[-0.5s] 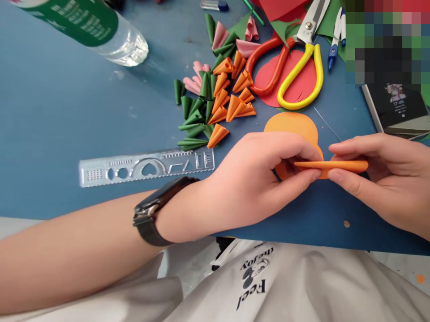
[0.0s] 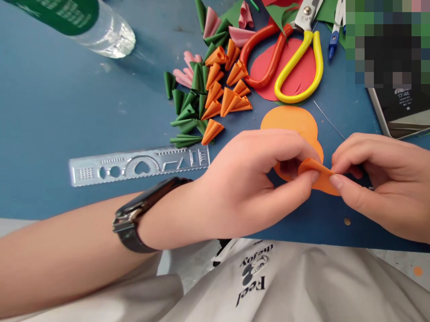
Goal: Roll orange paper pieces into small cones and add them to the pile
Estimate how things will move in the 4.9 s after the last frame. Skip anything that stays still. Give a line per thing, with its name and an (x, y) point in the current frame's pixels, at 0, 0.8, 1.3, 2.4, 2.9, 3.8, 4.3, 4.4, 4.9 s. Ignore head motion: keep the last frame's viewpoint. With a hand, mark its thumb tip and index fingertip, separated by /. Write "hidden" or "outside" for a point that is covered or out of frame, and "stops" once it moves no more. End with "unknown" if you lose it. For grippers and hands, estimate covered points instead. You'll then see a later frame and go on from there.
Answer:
orange paper circle: (321, 174) (309, 171) (306, 170) (306, 169) (305, 161) (326, 159) (327, 154) (328, 146) (341, 134)
left hand: (313, 171)/(318, 187) (299, 152)/(304, 151) (299, 146)/(299, 145) (295, 147)/(296, 159) (295, 147)/(312, 143) (322, 154)/(317, 161) (314, 151)/(324, 140) (310, 142)/(321, 144) (307, 167)/(336, 164)
right hand: (331, 178)/(338, 189) (322, 168)/(319, 183) (321, 167)/(313, 169) (332, 197)/(347, 218) (320, 180)/(316, 174) (344, 147)/(346, 156) (351, 150)/(352, 130) (343, 170)/(333, 154) (354, 145)/(357, 143)

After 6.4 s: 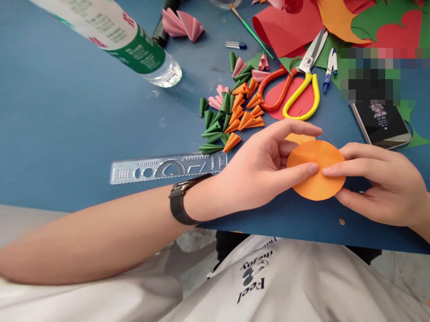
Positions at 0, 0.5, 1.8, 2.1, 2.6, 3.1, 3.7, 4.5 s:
orange paper circle: (317, 170) (318, 167) (324, 177) (326, 172) (316, 170) (316, 172) (313, 173) (311, 176)
left hand: (321, 172)/(323, 139) (320, 170)/(317, 157) (306, 180)/(329, 176) (309, 188)/(335, 188) (315, 185)/(322, 163) (319, 184)/(328, 168) (316, 185)/(326, 171) (316, 190)/(324, 180)
right hand: (335, 182)/(321, 179) (342, 178)/(325, 174) (340, 164)/(340, 165) (333, 173)/(341, 163) (323, 175)/(333, 153) (324, 169)/(338, 153) (324, 171)/(342, 150) (320, 173)/(341, 159)

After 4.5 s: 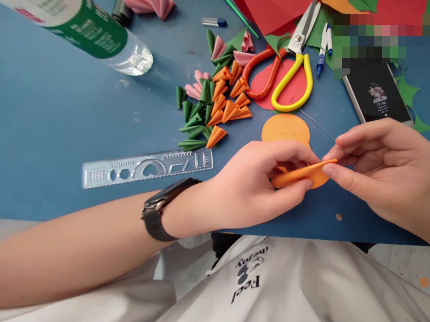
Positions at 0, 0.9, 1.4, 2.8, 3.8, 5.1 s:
orange paper circle: (304, 173) (303, 170) (305, 176) (321, 177) (317, 163) (311, 160)
left hand: (310, 188)/(319, 177) (314, 182)/(311, 180) (312, 191)/(315, 174) (316, 175)/(323, 180) (310, 164)/(309, 170) (299, 167)/(294, 157)
right hand: (315, 169)/(338, 152) (341, 148)/(340, 146) (330, 163)/(328, 163) (320, 167)/(331, 150) (323, 187)/(312, 190) (332, 182)/(322, 196)

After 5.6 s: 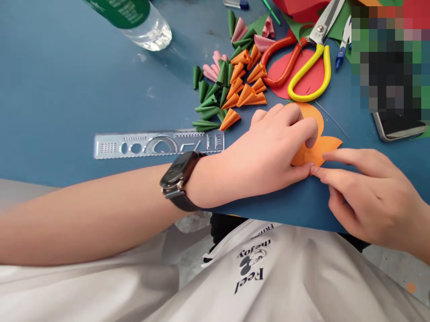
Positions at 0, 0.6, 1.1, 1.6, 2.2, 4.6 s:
orange paper circle: (322, 149) (322, 151) (321, 151) (319, 151) (332, 144) (323, 152)
left hand: (305, 159)/(304, 148) (306, 162)/(305, 149) (306, 163)/(305, 149) (323, 157)/(319, 147) (329, 159)/(341, 136) (314, 159)/(330, 135)
right hand: (333, 184)/(319, 180) (363, 147)/(348, 146) (342, 152)/(338, 144) (339, 150)/(328, 154) (341, 148)/(345, 133) (350, 208)/(347, 226)

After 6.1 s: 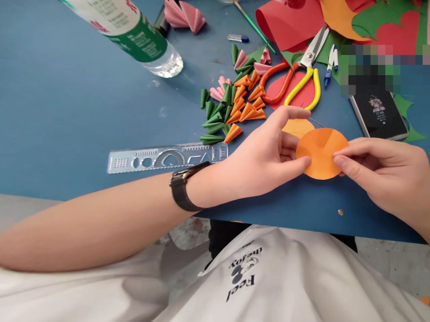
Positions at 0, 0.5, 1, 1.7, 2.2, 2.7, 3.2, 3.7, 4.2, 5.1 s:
orange paper circle: (322, 154) (326, 170) (323, 165) (322, 171) (317, 189) (317, 178) (321, 175) (320, 177) (321, 175) (318, 177)
left hand: (313, 162)/(319, 127) (316, 162)/(320, 160) (310, 150)/(318, 151) (323, 169)/(324, 129) (325, 187)/(318, 152) (331, 187)/(328, 157) (325, 180)/(335, 162) (330, 180)/(334, 161) (330, 174)/(336, 158) (324, 179)/(334, 163)
right hand: (330, 161)/(338, 165) (326, 166)/(333, 156) (340, 177)/(319, 175) (316, 177)/(340, 161) (316, 187)/(335, 159) (319, 182)/(329, 161) (324, 167)/(355, 161) (322, 176)/(350, 158) (320, 171)/(349, 148) (323, 171)/(346, 150)

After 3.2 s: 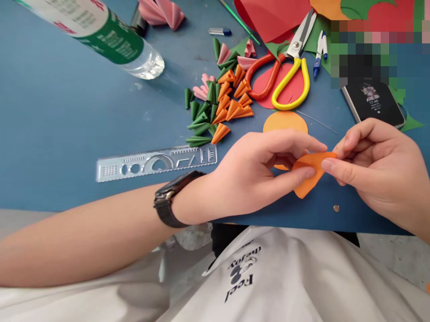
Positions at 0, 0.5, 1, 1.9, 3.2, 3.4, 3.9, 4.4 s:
orange paper circle: (312, 172) (311, 174) (311, 172) (309, 174) (303, 154) (305, 149) (306, 147) (310, 149)
left hand: (316, 177)/(326, 157) (321, 177)/(325, 157) (320, 170)/(327, 153) (316, 175)/(325, 159) (313, 174)/(309, 164) (321, 176)/(308, 168) (308, 163)/(314, 131) (317, 163)/(324, 148)
right hand: (315, 163)/(347, 155) (312, 173)/(342, 152) (309, 168)/(340, 142) (314, 168)/(337, 143) (314, 167)/(334, 166) (322, 165)/(336, 154) (322, 170)/(328, 152) (324, 164)/(327, 158)

